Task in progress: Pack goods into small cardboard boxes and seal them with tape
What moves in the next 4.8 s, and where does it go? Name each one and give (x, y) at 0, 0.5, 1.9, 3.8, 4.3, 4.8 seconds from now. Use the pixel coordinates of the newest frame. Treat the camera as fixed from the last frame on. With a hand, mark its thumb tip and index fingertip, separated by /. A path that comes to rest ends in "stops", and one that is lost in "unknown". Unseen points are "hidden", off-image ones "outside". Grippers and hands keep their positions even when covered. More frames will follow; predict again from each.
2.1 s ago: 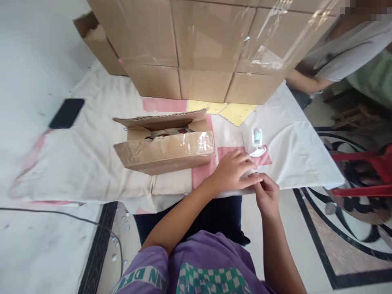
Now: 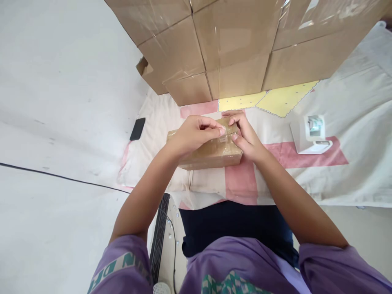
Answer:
small taped cardboard box: (207, 149) (208, 149) (207, 149) (320, 50) hidden hidden
pink and white wet wipes pack: (163, 83) (163, 83) (163, 83) (163, 83) (163, 83) (162, 72)
left hand: (224, 130)/(222, 137) (224, 133)/(222, 138) (224, 135)/(222, 128) (200, 166)/(206, 164) (156, 121)/(158, 121) (153, 110)/(156, 108)

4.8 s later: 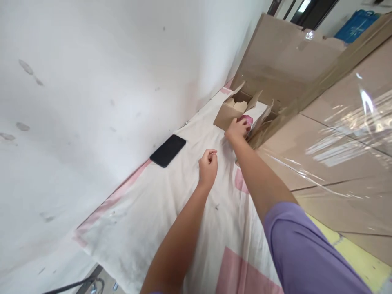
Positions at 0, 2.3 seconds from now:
small cardboard box with notched flaps: (233, 111) outside
pink and white wet wipes pack: (246, 123) outside
left hand: (214, 156)/(218, 155) outside/(177, 287)
right hand: (228, 129)/(234, 123) outside

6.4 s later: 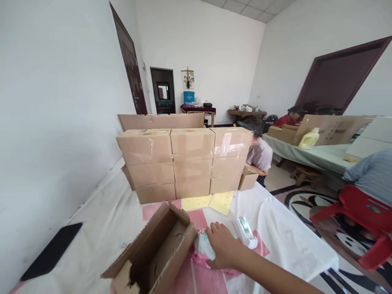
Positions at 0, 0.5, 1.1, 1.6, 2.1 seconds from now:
pink and white wet wipes pack: (209, 252) (215, 245) (225, 230) (232, 226) (232, 255)
right hand: (209, 263)/(209, 236) (214, 255)/(211, 231) (225, 235)/(220, 215) (231, 229)/(226, 210) (232, 214)/(231, 215)

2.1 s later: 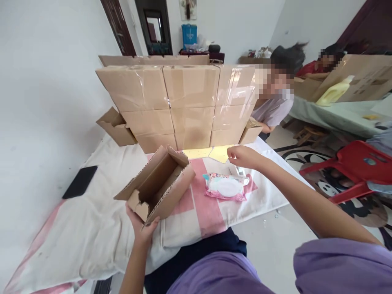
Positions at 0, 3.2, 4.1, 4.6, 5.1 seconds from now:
small cardboard box with notched flaps: (158, 186) (208, 194) (213, 209) (215, 207) (216, 205)
pink and white wet wipes pack: (226, 187) (229, 139) (208, 178) (205, 188) (209, 177)
left hand: (160, 210)/(130, 195) (188, 210)/(173, 182) (198, 214)/(179, 181) unknown
right hand: (230, 158)/(229, 159) (239, 145)/(229, 129) (228, 184)/(208, 165) (230, 199)/(211, 175) (230, 182)/(214, 165)

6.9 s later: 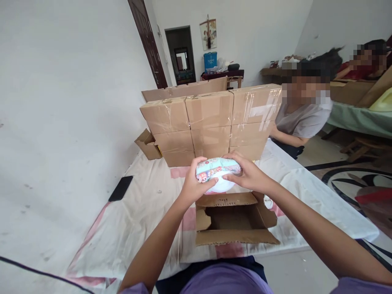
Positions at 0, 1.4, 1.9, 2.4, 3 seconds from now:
small cardboard box with notched flaps: (233, 219) (216, 209) (215, 211) (213, 214) (217, 213)
pink and white wet wipes pack: (218, 173) (218, 204) (220, 208) (216, 211) (220, 210)
left hand: (217, 180)/(207, 161) (213, 186)/(201, 190) (212, 184)/(204, 190) (210, 182)/(199, 189) (194, 206)/(185, 188)
right hand: (225, 176)/(223, 157) (233, 217)/(220, 194) (225, 223)/(222, 199) (219, 224)/(218, 201) (278, 199)/(264, 191)

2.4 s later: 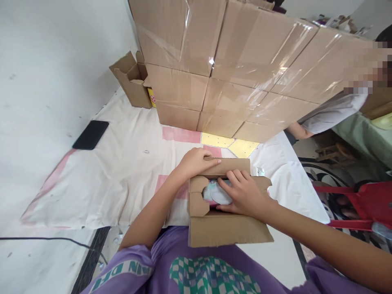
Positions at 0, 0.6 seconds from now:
small cardboard box with notched flaps: (225, 204) (236, 209)
pink and white wet wipes pack: (220, 194) (231, 197)
left hand: (221, 160)/(204, 166) (198, 186)/(190, 162)
right hand: (218, 204)/(221, 181) (298, 201)/(281, 187)

